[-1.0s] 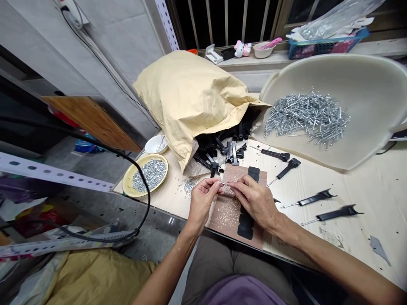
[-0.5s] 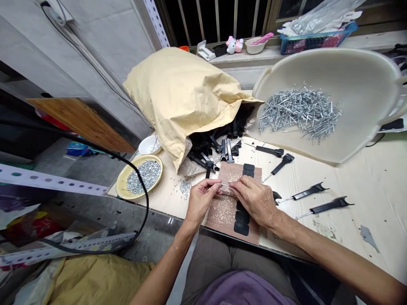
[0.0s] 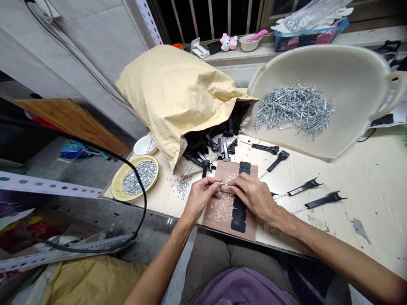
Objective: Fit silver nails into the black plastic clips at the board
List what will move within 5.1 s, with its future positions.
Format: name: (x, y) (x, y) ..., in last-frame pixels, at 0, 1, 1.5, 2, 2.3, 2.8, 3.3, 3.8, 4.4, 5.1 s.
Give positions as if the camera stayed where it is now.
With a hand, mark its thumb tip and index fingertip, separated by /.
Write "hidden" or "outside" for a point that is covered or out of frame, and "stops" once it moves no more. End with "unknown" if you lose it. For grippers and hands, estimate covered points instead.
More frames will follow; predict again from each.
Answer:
black plastic clip with nail: (248, 190) (250, 190) (250, 192) (256, 189) (268, 188) (275, 186) (270, 190) (273, 196) (314, 193) (314, 193)
black plastic clip with nail: (265, 148) (265, 148) (265, 148) (265, 148) (265, 148) (265, 148) (265, 148) (265, 148) (263, 145) (295, 148)
left hand: (221, 184)/(222, 181) (226, 183)/(226, 180) (227, 185)/(227, 184) (232, 185)/(235, 184) (232, 182)/(237, 176) (225, 194)/(228, 175) (224, 195)/(227, 176) (224, 195)/(228, 177) (220, 197)/(221, 184) (249, 147)/(250, 154)
right hand: (232, 187)/(231, 187) (234, 185)/(235, 188) (235, 189)/(234, 191) (242, 189)/(241, 190) (252, 182)/(250, 184) (252, 191)/(252, 198) (251, 189)/(249, 196) (252, 194)/(254, 198) (251, 144)/(251, 143) (288, 142)/(282, 140)

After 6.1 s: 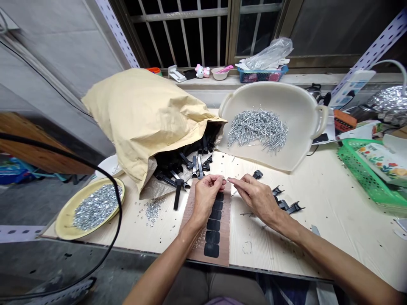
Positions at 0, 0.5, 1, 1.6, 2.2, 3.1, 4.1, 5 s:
black plastic clip with nail: (251, 192) (249, 198) (246, 204) (244, 206) (244, 207) (244, 216) stops
left hand: (224, 176)/(225, 179) (222, 188)/(222, 185) (218, 193)/(218, 191) (217, 197)/(216, 201) (216, 197)/(217, 198) (204, 200)/(209, 195) (214, 201)/(215, 204) (215, 201)/(215, 201)
right hand: (237, 187)/(229, 180) (233, 194)/(231, 191) (228, 197)/(228, 197) (226, 201)/(229, 203) (224, 202)/(226, 202) (226, 213)/(228, 215) (227, 211)/(218, 205) (226, 209)/(219, 204)

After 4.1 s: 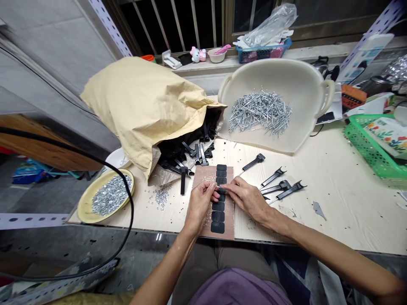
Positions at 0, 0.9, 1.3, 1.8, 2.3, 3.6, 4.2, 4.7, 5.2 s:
black plastic clip with nail: (245, 194) (244, 194) (246, 194) (257, 187) (259, 189) (247, 194) (240, 191) (242, 191) (249, 192)
left hand: (216, 184)/(218, 187) (217, 183)/(218, 183) (219, 185)/(217, 183) (219, 182)/(221, 180) (224, 182)/(225, 183) (220, 185)/(220, 184) (218, 183)/(216, 184) (218, 183)/(216, 183) (218, 183)/(222, 186)
right hand: (229, 191)/(221, 187) (228, 190)/(222, 187) (229, 190)/(228, 189) (242, 183)/(237, 180) (245, 186)/(237, 180) (230, 189)/(229, 189) (222, 190)/(223, 186) (227, 187)/(226, 190) (233, 187)/(232, 189)

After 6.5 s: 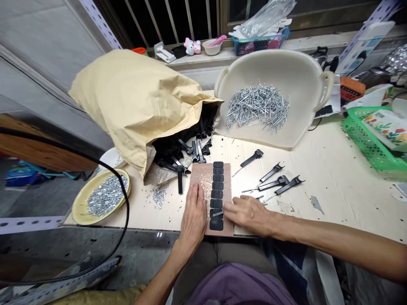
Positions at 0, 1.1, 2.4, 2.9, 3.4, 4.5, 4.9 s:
black plastic clip with nail: (273, 183) (273, 183) (271, 179) (279, 173) (314, 163) hidden hidden
black plastic clip with nail: (244, 205) (241, 198) (276, 185) (278, 177) (307, 166) hidden hidden
black plastic clip with nail: (252, 158) (252, 158) (263, 178) (275, 170) (311, 160) hidden hidden
black plastic clip with nail: (270, 173) (270, 173) (268, 168) (285, 164) (315, 160) hidden hidden
black plastic clip with nail: (287, 186) (287, 186) (292, 176) (288, 172) (316, 169) hidden hidden
left hand: (205, 202)/(203, 185) (199, 204)/(200, 185) (202, 201)/(202, 183) (204, 201)/(203, 183) (207, 200)/(206, 182) (198, 203)/(198, 186) (179, 193)/(178, 180)
right hand: (230, 194)/(230, 202) (226, 195)/(227, 202) (276, 187)/(254, 176) (270, 177)/(268, 174) (296, 146)/(285, 137) (219, 156)/(218, 158) (192, 153)/(199, 148)

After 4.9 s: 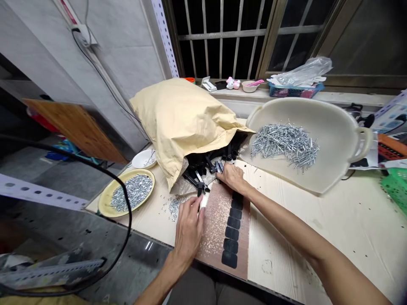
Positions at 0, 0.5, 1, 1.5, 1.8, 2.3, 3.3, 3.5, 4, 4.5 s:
bunch of black plastic clips: (219, 169) (226, 177) (203, 204) (193, 202) (197, 197) (200, 188) (224, 179) (224, 178) (233, 183) (223, 185)
silver nail: hidden hidden hidden hidden hidden hidden hidden (272, 151) (246, 175) (237, 176)
left hand: (202, 210)/(203, 196) (204, 195)/(201, 200) (209, 211)/(212, 211) (204, 208)/(202, 211) (207, 197)/(210, 193) (214, 196)/(209, 198) (242, 187)/(235, 178) (242, 188)/(237, 183) (239, 192)/(236, 192) (238, 191)/(234, 185)
right hand: (218, 172)/(224, 169) (228, 183)/(225, 174) (215, 212)/(208, 208) (202, 177)/(200, 163) (215, 187)/(214, 186) (206, 160)/(206, 150) (280, 155)/(275, 159) (273, 154)/(269, 157) (251, 175)/(251, 179) (257, 160)/(255, 164)

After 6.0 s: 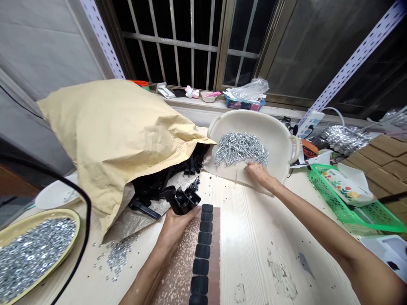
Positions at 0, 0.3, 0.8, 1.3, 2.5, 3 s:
bunch of black plastic clips: (181, 199) (188, 199) (193, 200) (191, 206) (192, 201) (185, 197)
silver nail: (248, 164) (248, 169) (219, 192) (207, 191) hidden hidden
left hand: (201, 208)/(197, 206) (205, 210)/(201, 208) (211, 212)/(206, 208) (208, 219)/(205, 212) (204, 214)/(201, 210) (200, 206)/(196, 199)
right hand: (247, 167)/(246, 170) (254, 174)/(248, 175) (235, 187)/(237, 178) (212, 177)/(208, 178) (227, 164)/(223, 163) (231, 165)/(230, 166)

